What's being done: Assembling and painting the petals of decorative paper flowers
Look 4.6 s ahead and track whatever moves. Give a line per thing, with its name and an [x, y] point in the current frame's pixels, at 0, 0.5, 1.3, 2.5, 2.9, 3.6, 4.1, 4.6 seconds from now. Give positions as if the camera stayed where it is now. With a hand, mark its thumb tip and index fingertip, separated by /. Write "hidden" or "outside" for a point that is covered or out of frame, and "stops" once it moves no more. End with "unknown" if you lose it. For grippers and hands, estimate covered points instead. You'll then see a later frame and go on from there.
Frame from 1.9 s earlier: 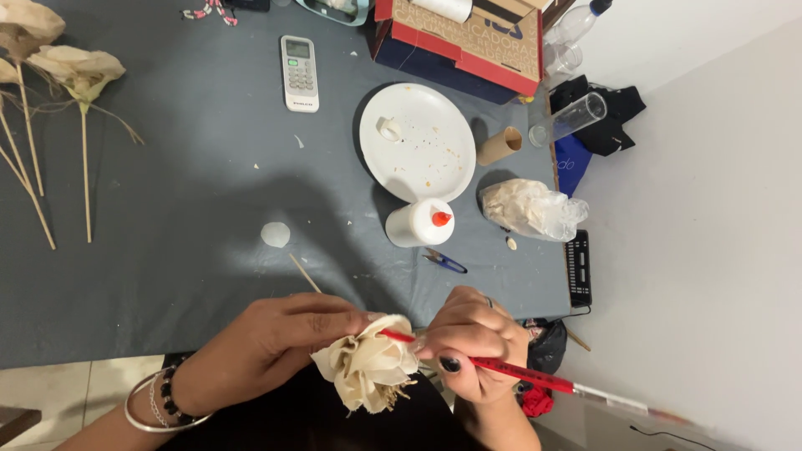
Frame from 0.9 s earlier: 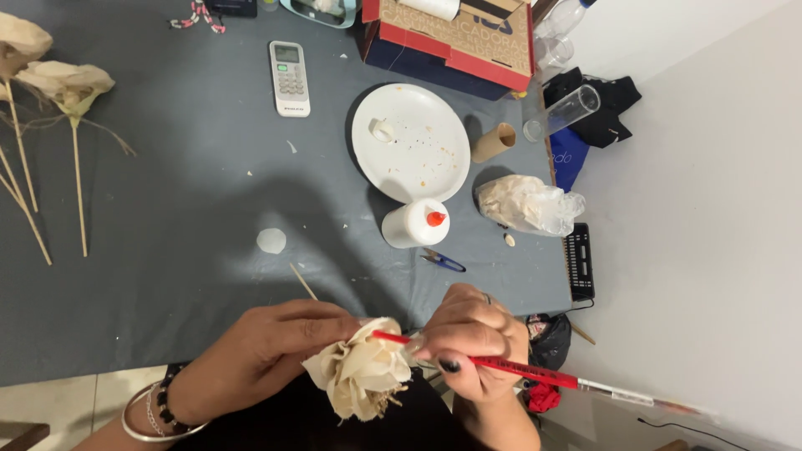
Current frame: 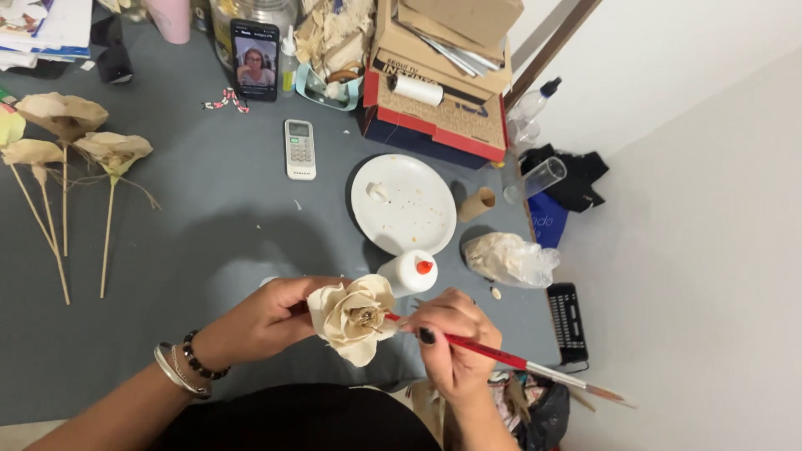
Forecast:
cream paper flower on a stick: [355, 317] [368, 315] [363, 322] [348, 303] [351, 303] [364, 304] [369, 304] [370, 307]
red-handled paintbrush: [504, 358] [511, 369] [516, 383] [505, 397] [513, 380] [498, 391] [505, 352] [503, 374]
left hand: [330, 319]/[352, 281] [344, 314]/[371, 283] [336, 317]/[361, 286] [327, 307]/[345, 288] [329, 305]/[348, 285] [336, 309]/[354, 284] [333, 307]/[360, 288] [337, 309]/[362, 290]
right hand: [429, 330]/[412, 330] [436, 330]/[418, 327] [452, 345]/[434, 339] [435, 354]/[418, 351] [445, 349]/[422, 342] [422, 352]/[403, 342] [429, 332]/[416, 338] [431, 343]/[414, 342]

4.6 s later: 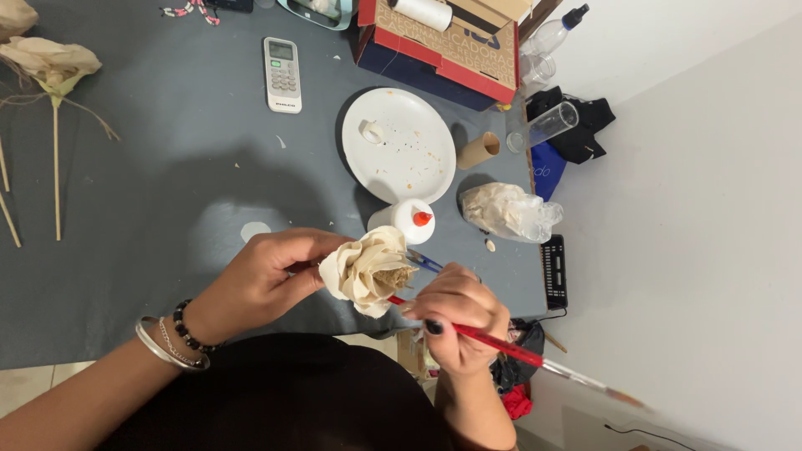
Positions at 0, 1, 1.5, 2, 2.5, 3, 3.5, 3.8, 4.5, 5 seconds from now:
cream paper flower on a stick: [368, 271] [369, 276] [367, 268] [366, 272] [359, 276] [360, 277] [360, 273] [364, 275] [318, 234] [325, 302]
red-handled paintbrush: [516, 352] [519, 361] [433, 366] [374, 376] [403, 390] [400, 396] [400, 392] [387, 396] [533, 319] [488, 327]
left hand: [331, 271]/[359, 251] [332, 274]/[358, 258] [327, 272]/[348, 259] [318, 275]/[339, 263] [304, 277]/[332, 265] [302, 277]/[330, 263] [305, 273]/[335, 260] [310, 272]/[337, 263] [297, 239]/[308, 220] [291, 278]/[322, 261]
right hand: [438, 316]/[417, 312] [450, 328]/[425, 324] [411, 317]/[404, 307] [391, 311]/[388, 292] [401, 309]/[390, 305] [389, 313]/[390, 309] [387, 309]/[393, 306] [391, 309]/[385, 314] [493, 289]/[477, 279] [442, 315]/[414, 315]

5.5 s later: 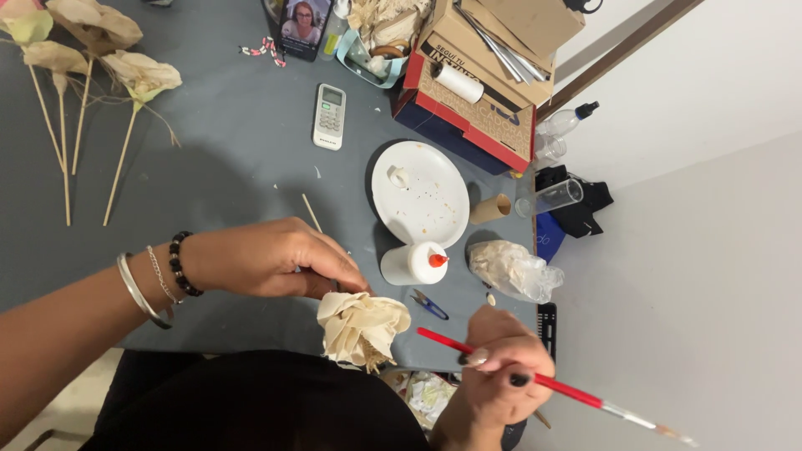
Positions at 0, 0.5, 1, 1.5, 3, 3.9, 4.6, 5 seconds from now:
cream paper flower on a stick: [362, 330] [369, 350] [375, 351] [377, 360] [374, 359] [375, 360] [373, 350] [382, 354]
red-handled paintbrush: [551, 385] [519, 372] [530, 336] [544, 374] [535, 373] [550, 428] [563, 428] [574, 403]
left hand: [336, 297]/[370, 293] [341, 308]/[377, 313] [331, 304]/[377, 321] [348, 316]/[394, 321] [346, 322]/[393, 321] [355, 319]/[391, 323] [357, 312]/[384, 313] [336, 301]/[396, 317]
right hand: [502, 364]/[468, 356] [459, 349]/[430, 349] [471, 334]/[450, 323] [490, 360]/[467, 354] [469, 350]/[449, 348] [474, 395]/[452, 374] [496, 401]/[465, 371] [520, 386]/[476, 364]

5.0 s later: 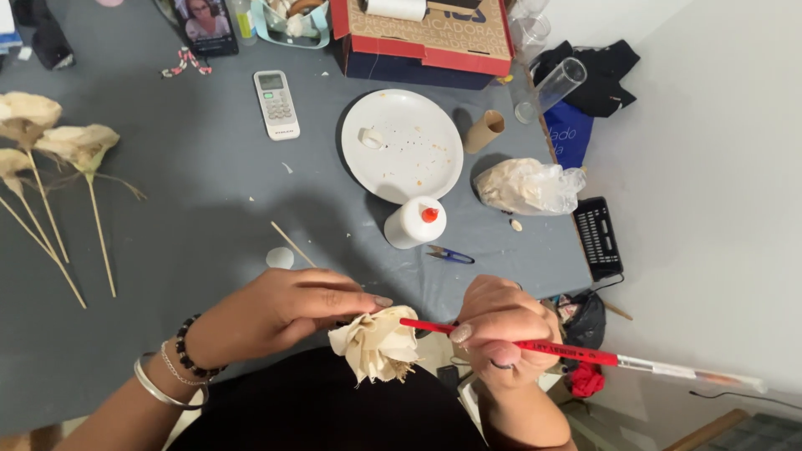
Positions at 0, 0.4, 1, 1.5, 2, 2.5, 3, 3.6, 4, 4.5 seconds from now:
cream paper flower on a stick: [376, 345] [381, 354] [379, 353] [379, 326] [371, 331] [377, 348] [375, 350] [393, 340] [400, 333] [394, 329]
red-handled paintbrush: [574, 353] [553, 350] [528, 301] [502, 266] [504, 266] [512, 302] [514, 316] [532, 310] [519, 327] [506, 291]
left hand: [314, 307]/[377, 304] [340, 315]/[385, 312] [344, 318]/[382, 313] [339, 316]/[383, 294] [321, 312]/[377, 294] [323, 326]/[380, 310] [338, 318]/[384, 309] [343, 315]/[400, 297] [354, 319]/[396, 302] [346, 319]/[361, 318]
right hand: [503, 354]/[460, 336] [471, 344]/[449, 334] [462, 314]/[441, 321] [439, 281]/[433, 278] [433, 286]/[431, 285] [424, 302]/[429, 295] [420, 315]/[429, 312] [434, 314]/[439, 310] [415, 327]/[424, 319] [456, 276]/[440, 280]

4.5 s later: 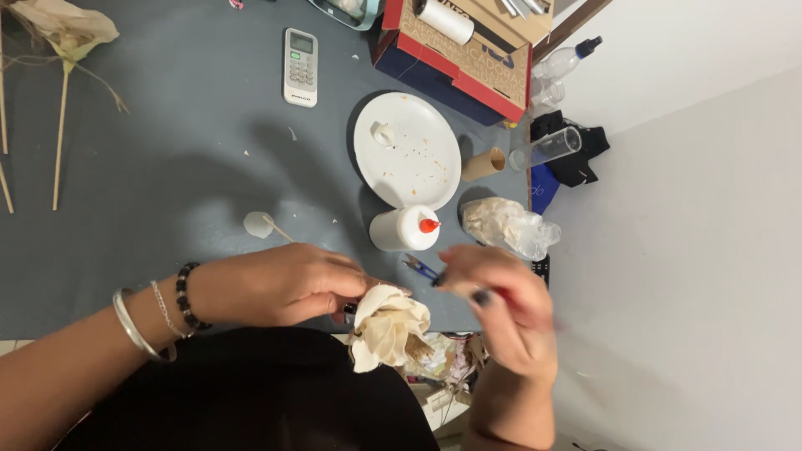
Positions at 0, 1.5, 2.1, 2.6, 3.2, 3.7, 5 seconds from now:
cream paper flower on a stick: [388, 328] [382, 324] [377, 333] [369, 331] [325, 304] [332, 305] [326, 288]
red-handled paintbrush: [533, 319] [419, 343] [370, 345] [433, 309] [442, 293] [429, 290] [448, 315]
left hand: [343, 306]/[357, 309] [337, 294]/[386, 303] [336, 300]/[337, 322] [335, 289]/[361, 307] [303, 272]/[331, 275] [306, 276]/[337, 271] [321, 300]/[326, 249]
right hand: [487, 294]/[470, 294] [415, 293]/[398, 286] [389, 303]/[375, 296] [394, 306]/[396, 291] [392, 292]/[388, 279] [389, 291]/[382, 278] [371, 290]/[372, 258]

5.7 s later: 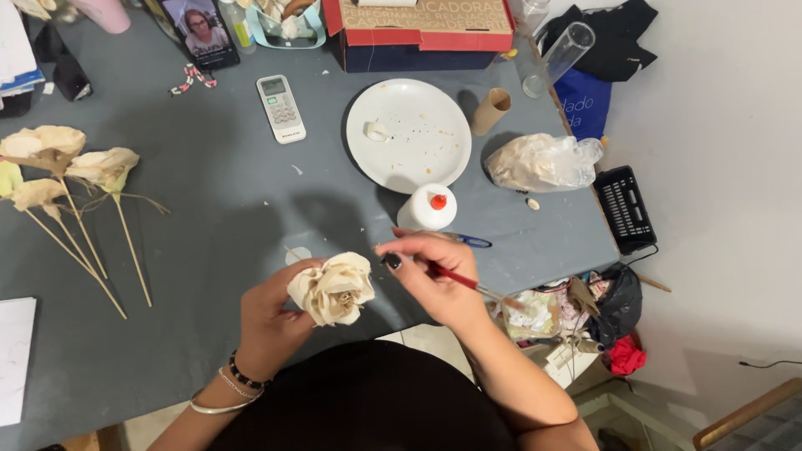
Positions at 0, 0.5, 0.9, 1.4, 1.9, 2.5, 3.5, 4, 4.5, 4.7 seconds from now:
cream paper flower on a stick: [332, 288] [334, 279] [332, 268] [334, 259] [334, 244] [337, 235] [342, 248] [274, 264] outside outside
red-handled paintbrush: [470, 283] [435, 289] [429, 275] [440, 269] [379, 363] [403, 337] [399, 275] [341, 295] [230, 332] [219, 333]
left hand: [330, 299]/[324, 269] [331, 289]/[320, 260] [327, 281]/[315, 250] [333, 272]/[314, 233] [339, 267]/[316, 227] [346, 267]/[326, 225] [322, 265]/[306, 213] [266, 304]/[251, 285] [52, 338]/[54, 333] outside
right hand: [388, 259]/[378, 250] [380, 271]/[378, 270] [378, 270]/[377, 269] [378, 268]/[377, 266] [349, 282]/[352, 278] [356, 266]/[360, 254] [307, 252]/[313, 227] [288, 295]/[290, 296] [196, 352]/[196, 349] [192, 349]/[197, 344]

